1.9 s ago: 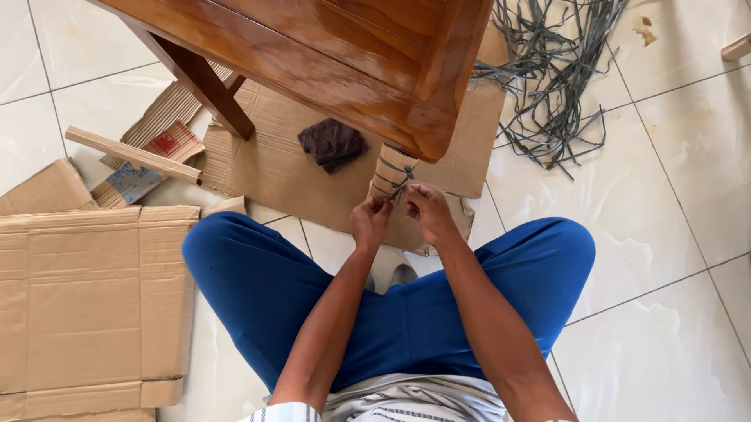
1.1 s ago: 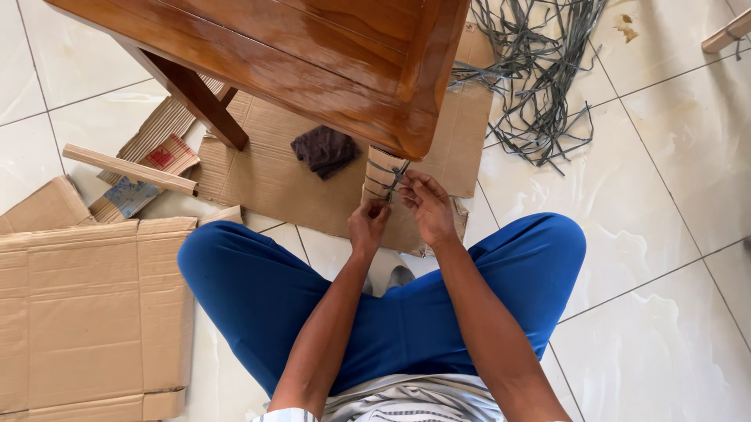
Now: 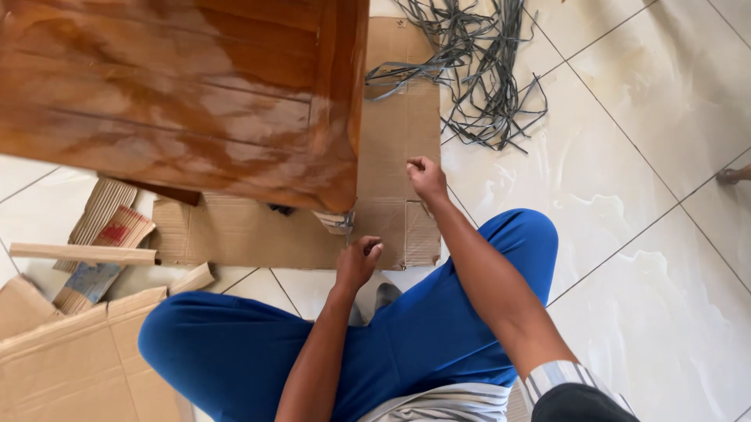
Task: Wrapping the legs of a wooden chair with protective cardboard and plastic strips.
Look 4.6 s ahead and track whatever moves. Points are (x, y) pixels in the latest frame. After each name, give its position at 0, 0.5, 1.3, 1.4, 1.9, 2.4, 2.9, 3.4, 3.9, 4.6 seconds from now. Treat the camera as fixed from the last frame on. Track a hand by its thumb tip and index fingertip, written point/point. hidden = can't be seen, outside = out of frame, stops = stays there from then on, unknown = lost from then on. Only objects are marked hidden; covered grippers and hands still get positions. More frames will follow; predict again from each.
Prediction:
bundle of grey plastic strips: (481, 64) (481, 64) (488, 68) (490, 71) (476, 76) (470, 68) (463, 50) stops
grey plastic strip: hidden hidden hidden hidden (390, 142) (390, 142) (403, 113) (396, 124) (341, 185) (330, 193)
left hand: (380, 247)/(379, 241) (389, 245)/(385, 237) (396, 248)/(389, 238) (396, 247)/(390, 234) (385, 246)/(386, 237) (376, 250)/(374, 240) (355, 230)/(354, 228) (343, 223)/(341, 218) (333, 199)/(333, 199) (336, 207)/(337, 206)
right hand: (406, 168)/(407, 163) (459, 147)/(463, 114) (462, 175)/(463, 175) (461, 174)/(458, 177) (446, 170)/(448, 171) (414, 187)/(414, 180) (419, 148)/(422, 143) (395, 156)/(390, 154) (375, 178)/(373, 177) (367, 202)/(366, 203)

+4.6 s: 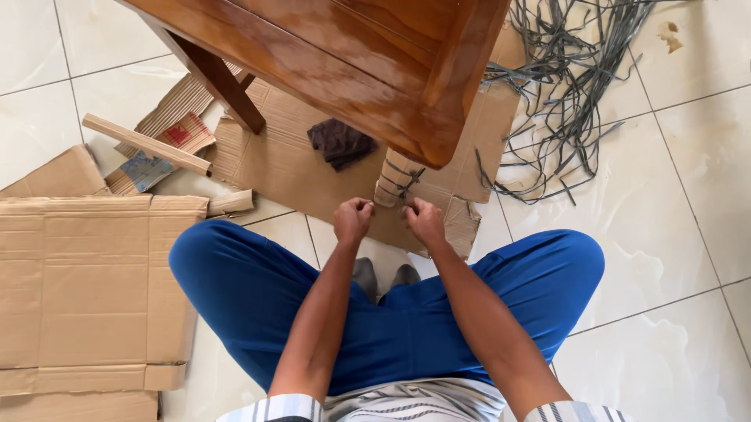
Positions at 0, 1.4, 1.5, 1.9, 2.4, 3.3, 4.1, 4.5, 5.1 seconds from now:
grey plastic strip: (391, 205) (375, 231) (376, 231) (373, 229) (368, 230) (376, 232) (373, 238) (368, 241) (366, 237)
left hand: (371, 206)/(371, 205) (392, 224)/(390, 217) (393, 224)/(391, 216) (388, 219)/(388, 213) (381, 213)/(380, 204) (389, 227)/(393, 214) (383, 228)/(382, 229) (379, 220)/(382, 226) (371, 214)/(383, 219)
right hand: (405, 211)/(403, 211) (391, 235)/(394, 225) (394, 235)/(394, 227) (397, 227)/(392, 221) (387, 222)/(387, 216) (390, 229)/(384, 221) (389, 227)/(389, 226) (389, 229)/(388, 229) (388, 226)/(393, 225)

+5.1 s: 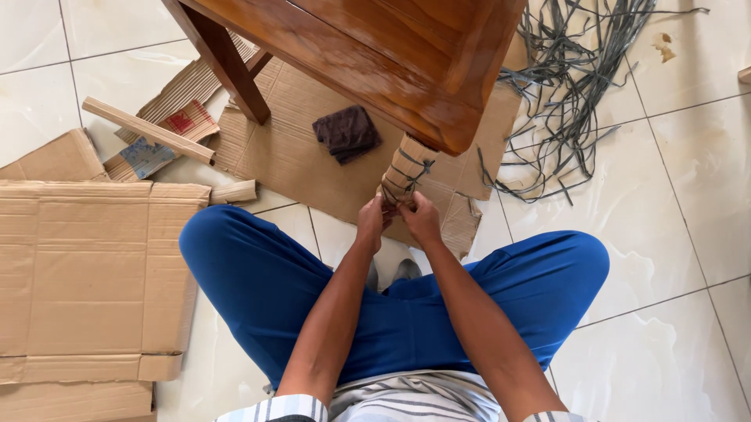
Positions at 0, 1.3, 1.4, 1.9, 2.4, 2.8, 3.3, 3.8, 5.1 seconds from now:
left hand: (381, 194)/(392, 200) (379, 204)/(376, 207) (379, 203)/(376, 205) (384, 212)/(390, 209) (392, 209)/(395, 206) (388, 191)/(393, 196) (392, 201)/(391, 200) stops
right hand: (397, 206)/(402, 206) (416, 193)/(418, 194) (416, 193)/(419, 193) (407, 203)/(408, 200) (398, 205)/(398, 202) (400, 205)/(401, 209) (397, 206)/(398, 210) (400, 197)/(405, 198) (396, 203)/(395, 200)

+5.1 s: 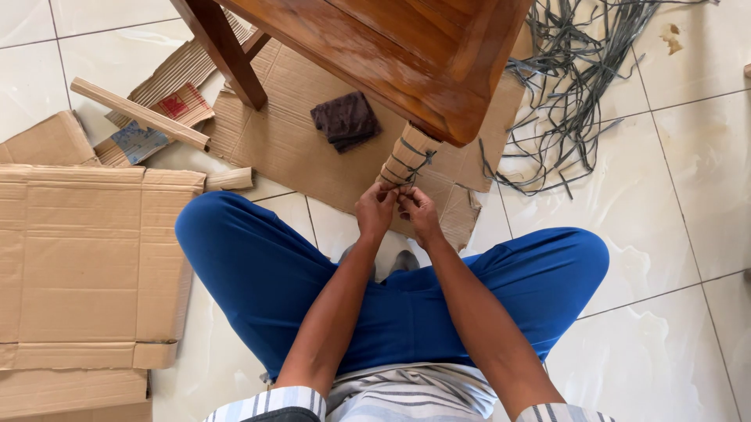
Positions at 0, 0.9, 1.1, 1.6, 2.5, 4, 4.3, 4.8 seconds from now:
grey plastic strip: hidden hidden hidden hidden (485, 149) (445, 196) (427, 181) (387, 215)
left hand: (395, 192)/(393, 189) (384, 187)/(383, 185) (389, 188)/(389, 187) (397, 189)/(395, 185) (398, 205)/(402, 206) (362, 187)/(363, 184) (368, 197)/(370, 177) (367, 183)/(374, 174)
right hand: (398, 197)/(398, 194) (401, 206)/(402, 206) (401, 209)/(402, 207) (413, 196)/(417, 189) (478, 172)/(478, 157) (439, 194)/(441, 200) (432, 184)/(430, 185) (399, 209)/(404, 213)

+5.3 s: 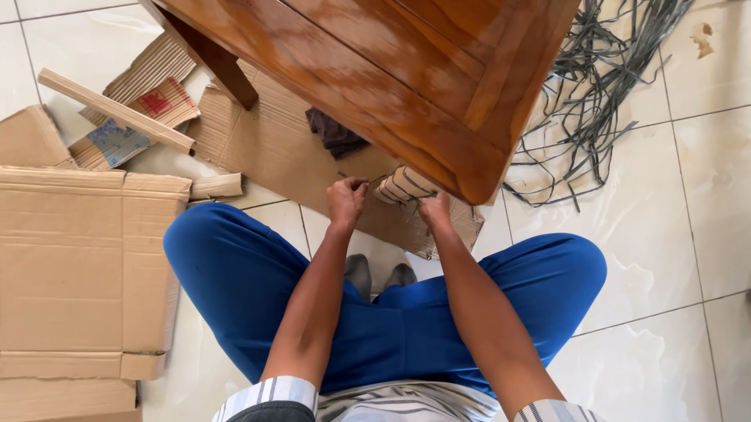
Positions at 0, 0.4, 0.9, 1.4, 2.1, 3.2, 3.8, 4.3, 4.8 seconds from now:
grey plastic strip: (375, 182) (393, 194) (405, 196) (403, 204) (394, 208) stops
left hand: (367, 185)/(368, 182) (374, 197)/(372, 197) (384, 201)/(382, 197) (391, 205)/(390, 202) (391, 205)/(389, 205) (391, 213)/(391, 207) (388, 202)/(386, 209) (384, 199)/(385, 199) (390, 200)/(390, 199)
right hand: (416, 200)/(423, 206) (413, 201)/(414, 201) (403, 211)/(405, 212) (407, 219)/(407, 215) (391, 221)/(391, 215) (397, 204)/(398, 201) stops

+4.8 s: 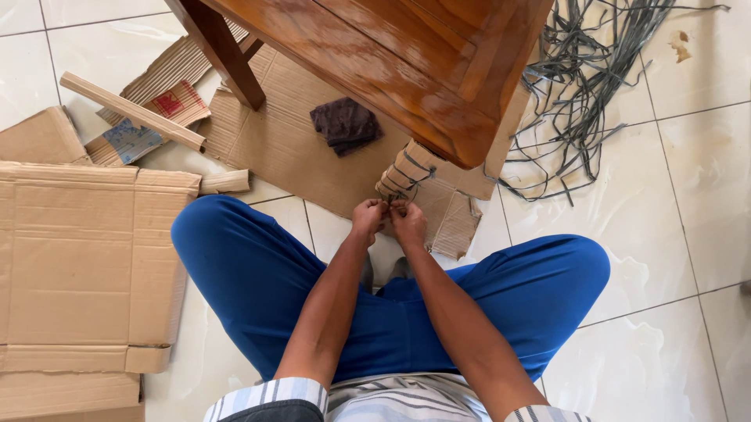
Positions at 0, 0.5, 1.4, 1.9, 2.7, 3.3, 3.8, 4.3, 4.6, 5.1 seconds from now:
left hand: (386, 203)/(386, 203) (387, 210)/(387, 200) (383, 202)/(381, 207) (381, 200)/(384, 201) (386, 210)/(387, 206) (376, 209)/(378, 208) (372, 209)/(376, 211) (376, 210)/(377, 209) (383, 210)/(382, 209) (385, 214)/(383, 212)
right hand: (392, 209)/(392, 206) (393, 211)/(390, 207) (391, 208)/(389, 204) (391, 208)/(391, 207) (393, 214)/(389, 209) (408, 208)/(408, 209) (412, 199)/(413, 200) (422, 192)/(423, 194) (414, 204)/(414, 204) (406, 208)/(406, 207)

